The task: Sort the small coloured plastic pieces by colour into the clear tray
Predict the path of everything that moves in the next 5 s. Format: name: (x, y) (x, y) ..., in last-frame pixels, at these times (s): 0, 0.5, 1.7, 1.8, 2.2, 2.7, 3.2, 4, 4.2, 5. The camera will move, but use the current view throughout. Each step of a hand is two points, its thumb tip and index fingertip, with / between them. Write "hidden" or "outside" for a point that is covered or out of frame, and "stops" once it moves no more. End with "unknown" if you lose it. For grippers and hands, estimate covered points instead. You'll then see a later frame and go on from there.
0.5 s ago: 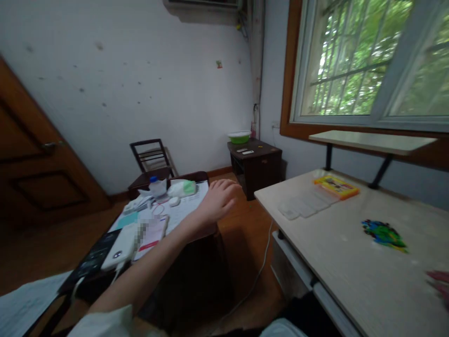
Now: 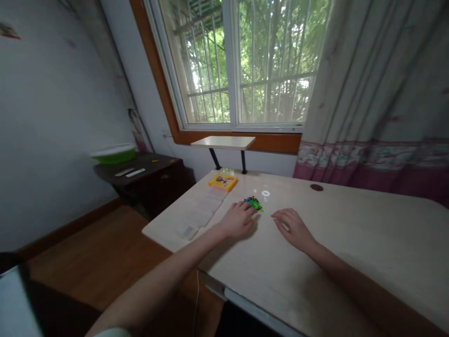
pile of small coloured plastic pieces: (253, 204) hidden hidden hidden (246, 202) hidden hidden (238, 202) stops
left hand: (252, 221)/(257, 212) (265, 204)/(261, 201) (251, 198)/(247, 199) (250, 198)/(246, 199) (254, 203)/(248, 197) (248, 199)/(246, 199) (250, 199)/(248, 200) (295, 208)/(289, 210) (298, 215)/(291, 217) unknown
right hand: (278, 221)/(273, 219) (280, 217)/(275, 214) (280, 217)/(274, 216) (280, 217)/(274, 216) (279, 218)/(274, 217) (279, 218)/(274, 218) (279, 218)/(274, 218) (329, 220)/(324, 213) (332, 223)/(328, 214) (313, 229)/(317, 214)

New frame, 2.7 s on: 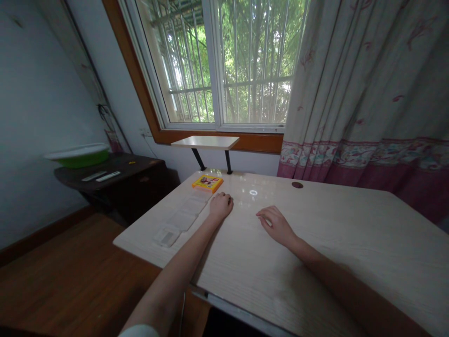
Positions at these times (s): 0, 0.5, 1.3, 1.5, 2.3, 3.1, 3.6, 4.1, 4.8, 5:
left hand: (232, 200)/(230, 200) (234, 200)/(233, 201) (277, 206)/(271, 209) (279, 213)/(274, 215) unknown
right hand: (262, 217)/(257, 217) (262, 217)/(257, 217) (307, 215)/(302, 209) (309, 218)/(306, 210) (293, 225)/(297, 211) unknown

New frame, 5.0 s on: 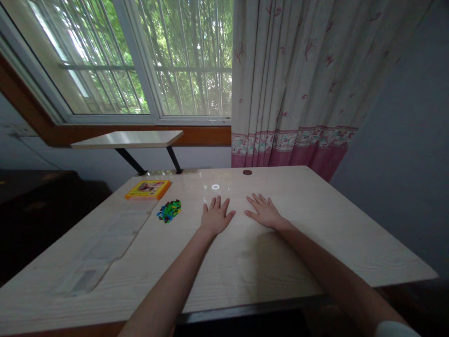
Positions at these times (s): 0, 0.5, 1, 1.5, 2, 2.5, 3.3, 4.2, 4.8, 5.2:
pile of small coloured plastic pieces: (169, 211) (169, 211) (169, 211) (169, 211) (169, 211) (175, 209) (182, 206) (208, 211) (212, 215) (211, 216)

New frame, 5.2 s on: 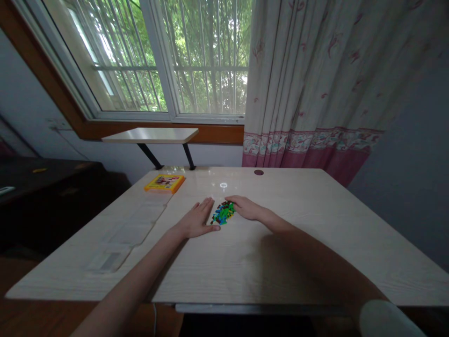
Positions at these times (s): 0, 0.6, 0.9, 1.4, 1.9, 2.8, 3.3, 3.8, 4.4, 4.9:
pile of small coloured plastic pieces: (223, 213) (231, 217) (243, 220) (249, 224) (246, 224) (253, 227) (252, 227) (253, 227) (253, 227) (247, 226)
left hand: (218, 228)/(215, 202) (237, 227)/(232, 201) (248, 230)/(245, 204) (253, 234)/(248, 205) (248, 241)/(244, 208) (259, 237)/(259, 212) (259, 234)/(259, 211) (261, 239)/(260, 213) (261, 240)/(260, 214) (246, 217)/(250, 211)
right hand: (235, 206)/(225, 200) (241, 213)/(226, 208) (252, 219)/(237, 214) (264, 222)/(251, 214) (261, 227)/(254, 218) (261, 231)/(257, 222) (262, 226)/(261, 226) (262, 233)/(260, 227) (262, 229)/(260, 226) (262, 228)/(260, 226)

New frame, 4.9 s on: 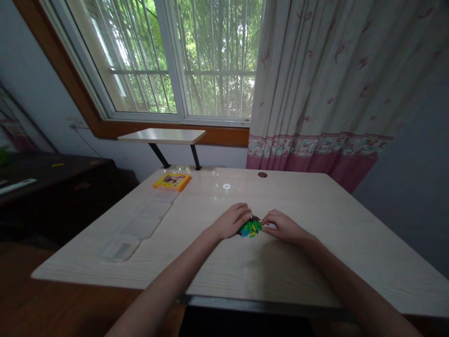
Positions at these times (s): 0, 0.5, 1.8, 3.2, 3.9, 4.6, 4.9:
orange hinged plastic case: (173, 182) (172, 181) (212, 185) (221, 193) (222, 194) (224, 191) (225, 191)
left hand: (249, 217)/(253, 212) (190, 189)/(185, 185) (230, 198)/(224, 189) (209, 203)/(207, 199) (211, 204)/(209, 200) stops
right hand: (264, 229)/(262, 226) (264, 228)/(262, 226) (264, 228)/(262, 227) (234, 208)/(231, 190) (233, 201)/(232, 188) (239, 184)/(238, 181) (240, 183)/(241, 176)

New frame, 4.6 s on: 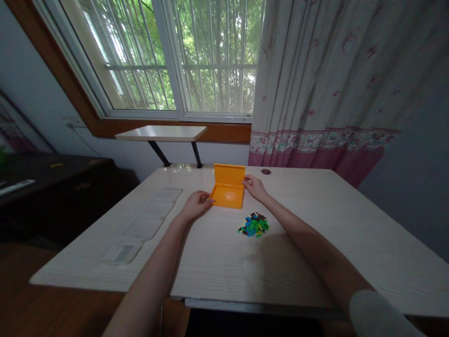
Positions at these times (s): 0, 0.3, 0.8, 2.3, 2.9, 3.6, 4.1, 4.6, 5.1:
clear plastic box: (168, 195) (168, 195) (168, 195) (168, 195) (164, 195) (203, 177) (248, 189) (246, 188) (242, 190)
left hand: (213, 200)/(211, 197) (214, 200)/(214, 196) (214, 203)/(212, 204) (214, 202)/(213, 201) (181, 190)/(166, 186) (212, 183)/(200, 171) (249, 190)/(236, 178) (244, 191)/(243, 187) (248, 196)/(240, 183)
right hand: (243, 182)/(241, 179) (244, 181)/(244, 173) (242, 184)/(239, 179) (243, 184)/(240, 184) (247, 183)/(243, 182) (256, 192)/(253, 185) (248, 199)/(254, 176) (250, 197)/(256, 183) (250, 199)/(245, 185)

